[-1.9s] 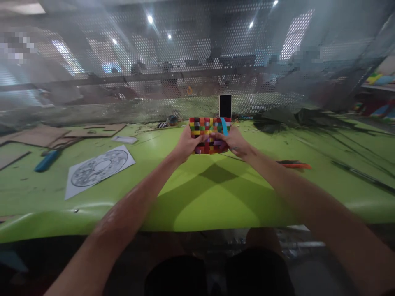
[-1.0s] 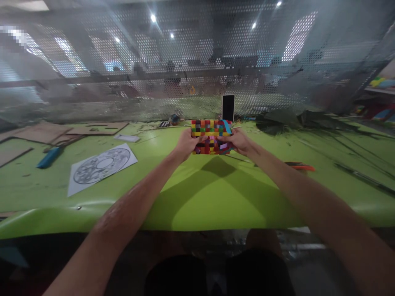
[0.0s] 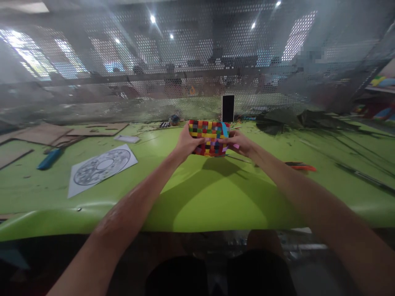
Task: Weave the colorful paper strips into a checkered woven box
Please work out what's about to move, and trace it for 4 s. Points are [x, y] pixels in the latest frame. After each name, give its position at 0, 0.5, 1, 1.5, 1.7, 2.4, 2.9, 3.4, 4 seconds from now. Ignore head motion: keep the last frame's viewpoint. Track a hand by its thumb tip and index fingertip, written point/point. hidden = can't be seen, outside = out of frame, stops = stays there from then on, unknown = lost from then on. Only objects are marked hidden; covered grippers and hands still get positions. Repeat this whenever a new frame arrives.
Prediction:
left hand: [211, 139]/[200, 127] [210, 142]/[199, 130] [212, 141]/[203, 131] [207, 137]/[199, 128] [207, 136]/[197, 127] [208, 137]/[197, 126] [204, 136]/[195, 126] [205, 138]/[198, 128] [209, 142]/[209, 138]
right hand: [217, 143]/[216, 137] [214, 144]/[214, 137] [222, 146]/[218, 140] [227, 139]/[226, 135] [228, 138]/[228, 134] [234, 135]/[235, 131] [234, 135]/[236, 131] [229, 137]/[228, 131] [229, 137]/[228, 133]

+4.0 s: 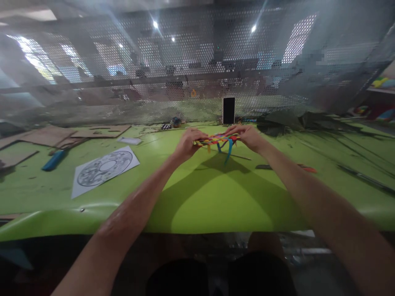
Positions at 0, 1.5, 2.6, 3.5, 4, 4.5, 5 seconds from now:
colorful checkered woven paper piece: [216, 141] [211, 134] [215, 139] [216, 140] [216, 139] stops
left hand: [210, 144]/[210, 140] [204, 130]/[203, 134] [213, 138]/[210, 138] [213, 136]/[211, 137] [213, 137]/[212, 137] [213, 139]/[208, 135] [212, 138]/[208, 136]
right hand: [229, 139]/[229, 135] [225, 127]/[226, 136] [214, 142]/[217, 133] [217, 142]/[217, 132] [215, 140]/[217, 131] [217, 138]/[217, 133] [216, 141]/[216, 132]

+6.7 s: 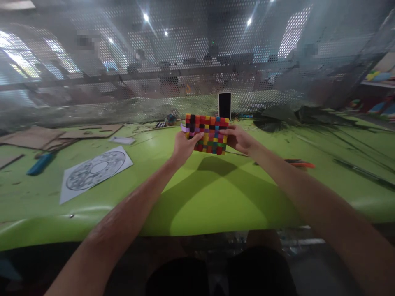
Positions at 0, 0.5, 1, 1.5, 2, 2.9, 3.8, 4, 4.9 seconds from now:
colorful checkered woven paper piece: [207, 134] [211, 134] [209, 134] [208, 136] [201, 133] [215, 135] [221, 149] [221, 153] [218, 156]
left hand: [206, 132]/[202, 132] [205, 131]/[204, 132] [203, 128]/[203, 131] [208, 137]/[204, 135] [201, 134]/[197, 132] [204, 132]/[203, 137] [203, 150]/[201, 156] [207, 157]/[202, 164] [203, 155]/[201, 164]
right hand: [218, 132]/[217, 127] [221, 132]/[221, 123] [218, 134]/[218, 126] [209, 138]/[211, 129] [222, 132]/[223, 125] [237, 131]/[232, 123] [235, 143]/[235, 136] [233, 146]/[235, 140] [231, 150]/[232, 143]

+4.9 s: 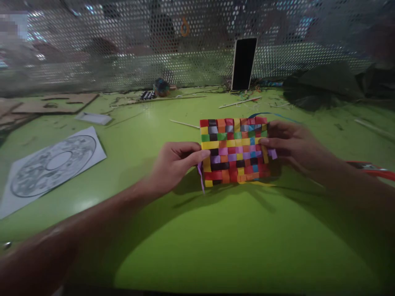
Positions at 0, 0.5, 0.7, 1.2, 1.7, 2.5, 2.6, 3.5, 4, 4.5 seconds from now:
colorful checkered woven paper piece: [235, 151] [231, 156] [232, 160] [226, 152] [230, 156] [231, 164] [231, 164] [232, 162] [231, 160] [231, 159]
left hand: [211, 152]/[208, 164] [219, 159]/[211, 167] [219, 166]/[212, 171] [209, 155]/[209, 154] [213, 156]/[212, 143] [217, 159]/[214, 162] [216, 159]/[214, 162] [211, 158]/[212, 159] [211, 154]/[201, 162] [210, 151]/[201, 155]
right hand: [256, 142]/[257, 129] [253, 145]/[255, 132] [252, 147]/[255, 136] [259, 146]/[253, 132] [249, 147]/[243, 140] [249, 152]/[243, 143] [249, 151]/[244, 143] [250, 152]/[245, 141] [249, 150]/[245, 141] [249, 149]/[244, 140]

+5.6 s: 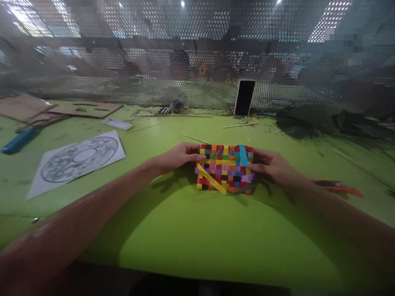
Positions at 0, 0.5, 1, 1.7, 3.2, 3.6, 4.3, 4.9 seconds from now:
colorful checkered woven paper piece: [226, 169] [226, 177] [225, 153] [227, 151] [235, 149] [235, 149] [232, 148] [233, 164]
left hand: [210, 160]/[209, 157] [213, 173]/[204, 168] [216, 150]/[212, 154] [213, 147]/[213, 157] [214, 158]/[207, 159] [212, 150]/[209, 159] [218, 162]/[216, 152] [214, 170]/[220, 156]
right hand: [245, 165]/[240, 153] [245, 165]/[240, 155] [265, 140]/[258, 134] [230, 170]/[227, 166] [237, 169]/[238, 167] [241, 170]/[239, 165] [240, 176]/[240, 170] [255, 151]/[252, 149]

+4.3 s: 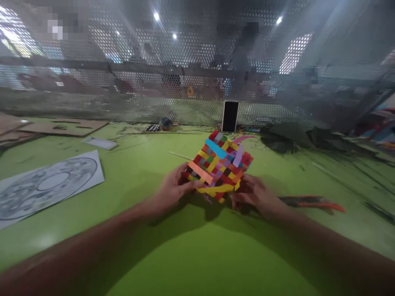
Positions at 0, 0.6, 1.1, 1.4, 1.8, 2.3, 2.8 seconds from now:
colorful checkered woven paper piece: [219, 167] [221, 183] [213, 206] [211, 229] [216, 186] stops
left hand: [205, 183]/[204, 171] [201, 192]/[208, 175] [203, 183]/[204, 180] [205, 196]/[207, 201] [192, 158]/[201, 166] [207, 185]/[203, 196] [209, 187]/[207, 195]
right hand: [228, 197]/[228, 189] [241, 169]/[239, 167] [237, 187]/[231, 182] [230, 192]/[227, 198] [225, 189]/[228, 186] [226, 189]/[241, 197] [229, 190]/[240, 202]

